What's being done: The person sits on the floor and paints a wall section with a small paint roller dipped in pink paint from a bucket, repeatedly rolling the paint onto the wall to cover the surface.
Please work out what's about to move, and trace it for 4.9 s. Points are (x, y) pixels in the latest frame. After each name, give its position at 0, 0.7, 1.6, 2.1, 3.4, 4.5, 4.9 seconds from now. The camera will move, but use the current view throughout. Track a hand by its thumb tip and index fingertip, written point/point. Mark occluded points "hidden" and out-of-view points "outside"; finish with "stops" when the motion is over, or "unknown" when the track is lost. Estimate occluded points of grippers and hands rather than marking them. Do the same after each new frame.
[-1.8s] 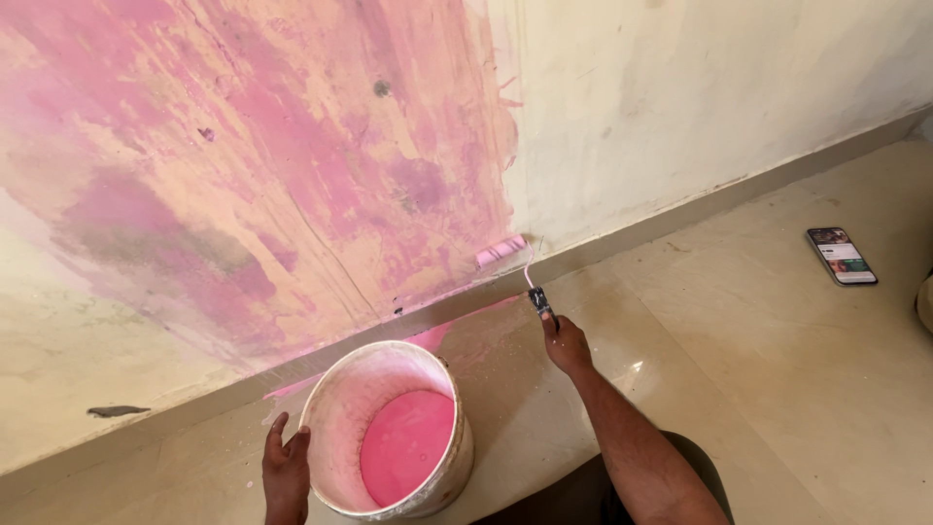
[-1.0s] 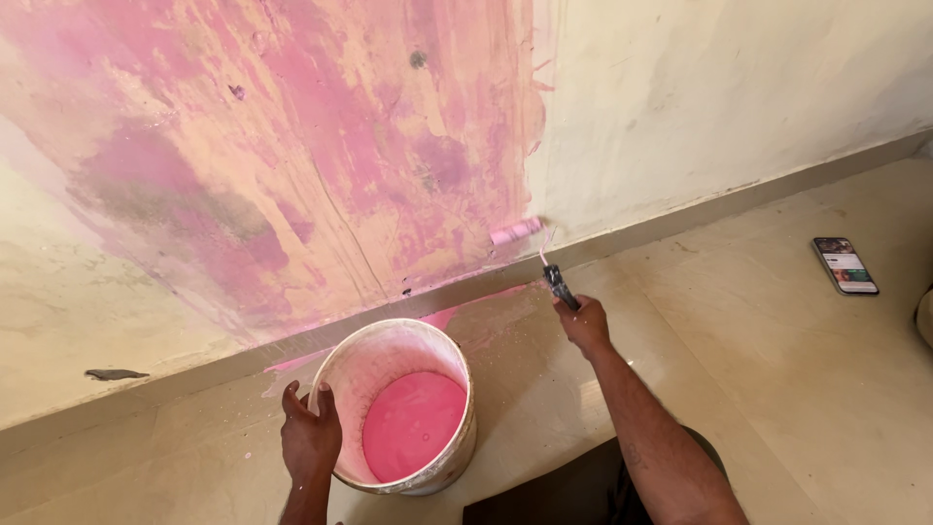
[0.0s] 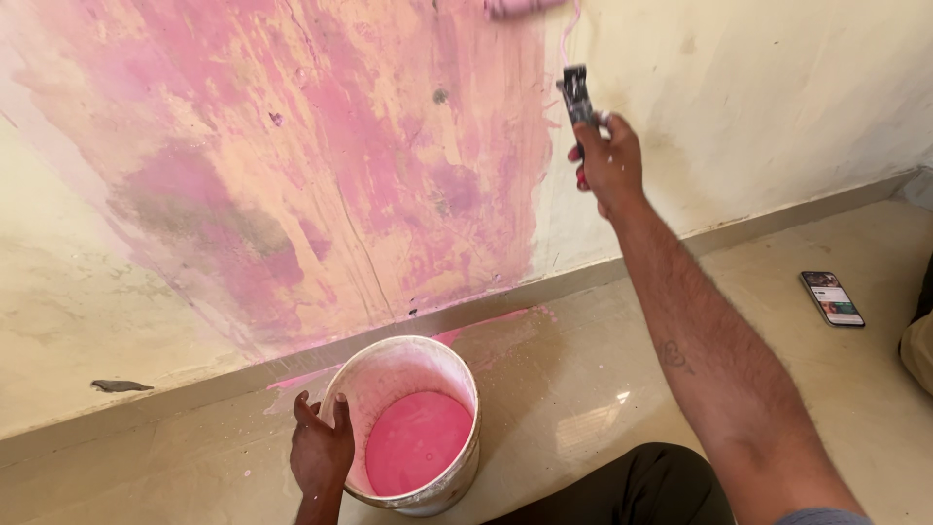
small paint roller with black handle: (573, 76) (571, 78) (553, 293) (547, 315) (547, 184) (544, 164) (532, 300)
right hand: (578, 124)/(581, 120) (573, 128)/(573, 136) (551, 316)/(559, 334) (545, 334)/(556, 352) (549, 226)/(559, 214) (541, 207)/(555, 198) (531, 326)/(547, 315)

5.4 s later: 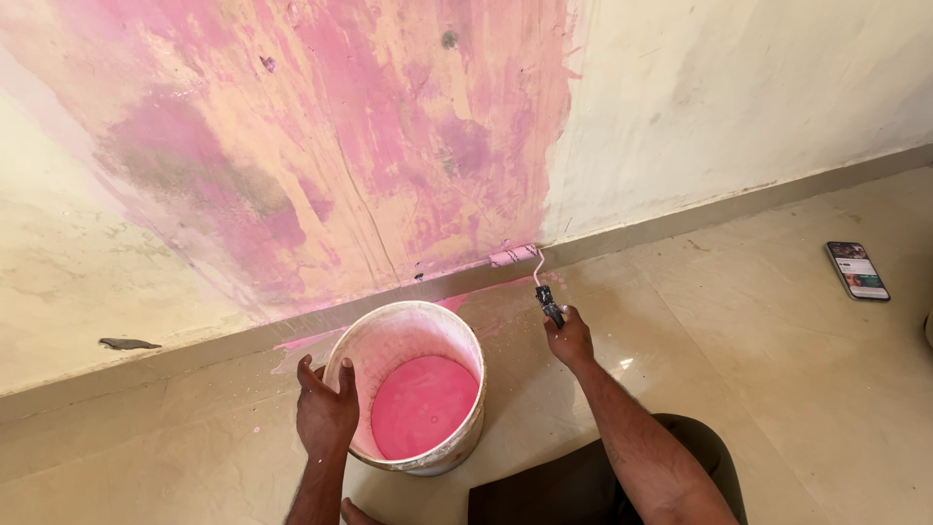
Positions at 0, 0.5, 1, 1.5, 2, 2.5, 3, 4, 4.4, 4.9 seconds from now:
small paint roller with black handle: (542, 290) (525, 245) (504, 67) outside outside (518, 144) (532, 258) (535, 264) (514, 264) (442, 263)
right hand: (540, 311)/(557, 300) (527, 280)/(545, 266) (506, 125)/(529, 104) outside (490, 18)/outside (516, 191)/(541, 175) (534, 290)/(551, 276) (547, 295)/(557, 282) (529, 295)/(538, 278) (473, 289)/(472, 265)

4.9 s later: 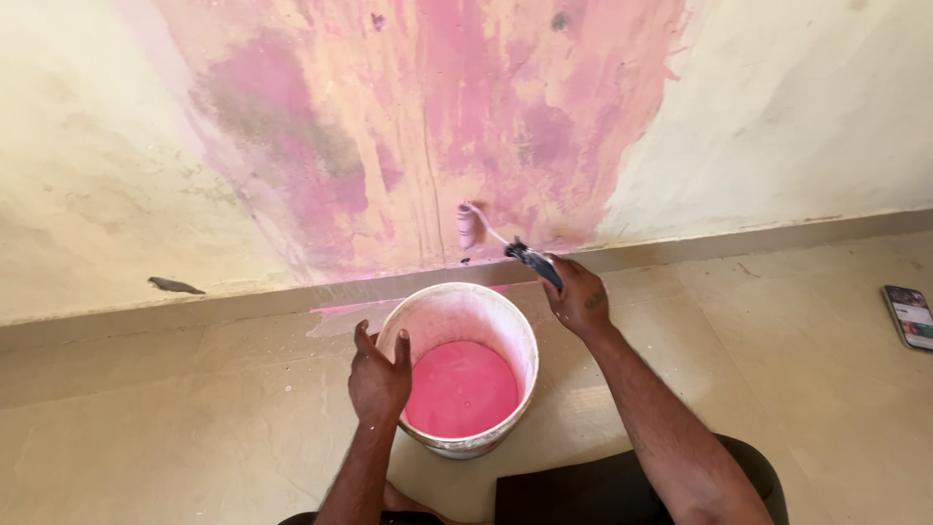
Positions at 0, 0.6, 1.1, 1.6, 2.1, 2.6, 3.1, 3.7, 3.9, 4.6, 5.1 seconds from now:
small paint roller with black handle: (515, 249) (403, 243) (463, 235) (591, 233) (652, 244) (602, 238) (462, 224) (460, 289) (459, 293) (473, 316) (480, 312)
white bucket of pink paint: (458, 370) (458, 367) (459, 370) (460, 370) (461, 371) (460, 371) (458, 372) (450, 370) (451, 369) (471, 398) (478, 398)
left hand: (406, 335)/(362, 321) (404, 334)/(361, 322) (405, 337)/(362, 325) (409, 338)/(363, 326) (411, 340)/(366, 326) (410, 338)/(365, 324) (405, 338)/(361, 324) (408, 343)/(373, 324) (409, 344)/(374, 324) (421, 364)/(386, 336) (430, 364)/(390, 332)
right hand: (543, 280)/(546, 255) (436, 260)/(431, 235) (498, 258)/(499, 224) (620, 266)/(628, 241) (669, 277)/(680, 263) (623, 273)/(633, 253) (494, 257)/(497, 234) (491, 329)/(495, 304) (496, 336)/(498, 305) (509, 360)/(514, 327) (513, 355)/(521, 321)

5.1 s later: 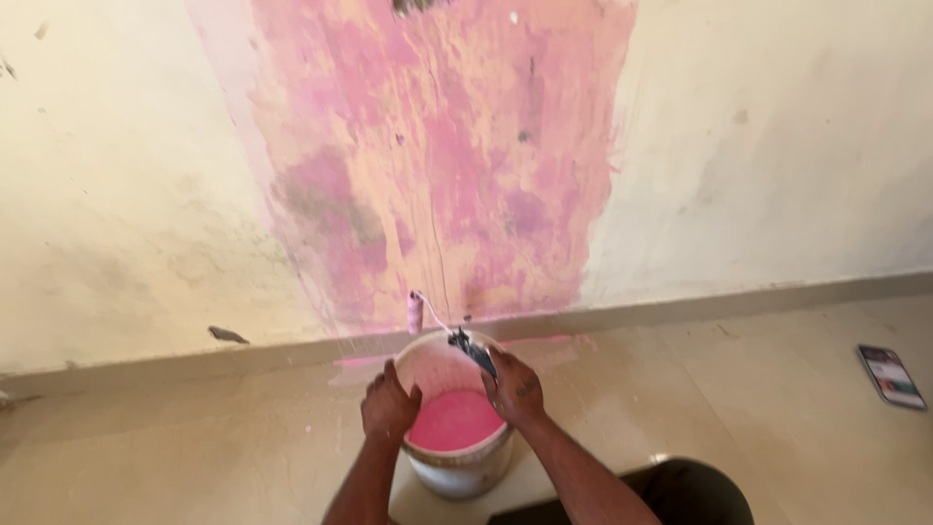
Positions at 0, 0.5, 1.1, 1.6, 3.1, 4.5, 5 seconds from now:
small paint roller with black handle: (456, 338) (454, 318) (451, 316) (451, 316) (451, 312) (484, 338) (488, 338)
white bucket of pink paint: (455, 413) (451, 366) (446, 362) (445, 363) (443, 364) (448, 405) (447, 398)
left hand: (418, 386)/(387, 359) (418, 368)/(388, 345) (415, 369)/(385, 346) (414, 368)/(384, 345) (413, 366)/(383, 343) (407, 378)/(379, 355) (407, 376)/(379, 355)
right hand: (482, 374)/(489, 346) (479, 350)/(485, 326) (476, 348)/(483, 326) (475, 347)/(481, 324) (474, 342)/(481, 322) (514, 371)/(519, 355) (526, 358)/(527, 343)

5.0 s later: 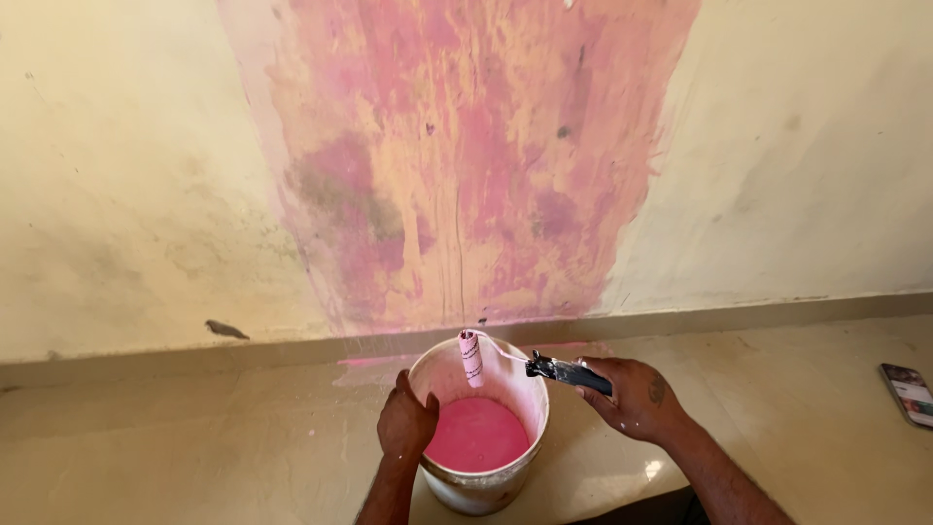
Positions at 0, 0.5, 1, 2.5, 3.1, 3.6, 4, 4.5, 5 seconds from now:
small paint roller with black handle: (536, 366) (502, 344) (466, 381) (467, 377) (529, 375) (565, 383) (569, 390) stops
right hand: (583, 392)/(581, 373) (535, 342)/(532, 331) (488, 364)/(480, 365) (494, 364)/(485, 355) (570, 381)/(569, 369) (615, 398)/(608, 386) (617, 404)/(608, 394) (611, 424)/(605, 412) (599, 432)/(602, 423)

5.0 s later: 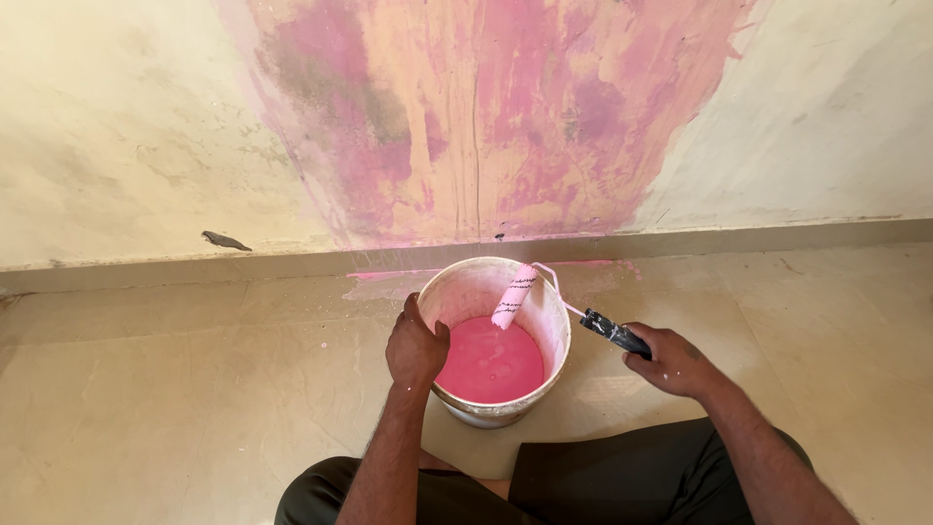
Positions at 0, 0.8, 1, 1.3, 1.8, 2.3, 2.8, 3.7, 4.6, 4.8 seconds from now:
small paint roller with black handle: (589, 318) (588, 326) (591, 330) (595, 330) (590, 316) (552, 311) (534, 314) (550, 277) outside outside
white bucket of pink paint: (493, 341) (492, 341) (484, 339) (481, 337) (480, 325) (475, 324) (476, 330) (487, 340) (486, 330) (485, 327)
left hand: (441, 325)/(412, 293) (439, 319)/(413, 288) (439, 318)/(415, 284) (440, 317)/(415, 281) stops
right hand: (624, 357)/(627, 348) (613, 352)/(623, 355) (615, 358)/(623, 354) (624, 356)/(634, 357) (621, 337)/(625, 337) (577, 338)/(597, 353) (557, 344)/(575, 362) (564, 312)/(570, 330) (623, 24)/(613, 58) outside

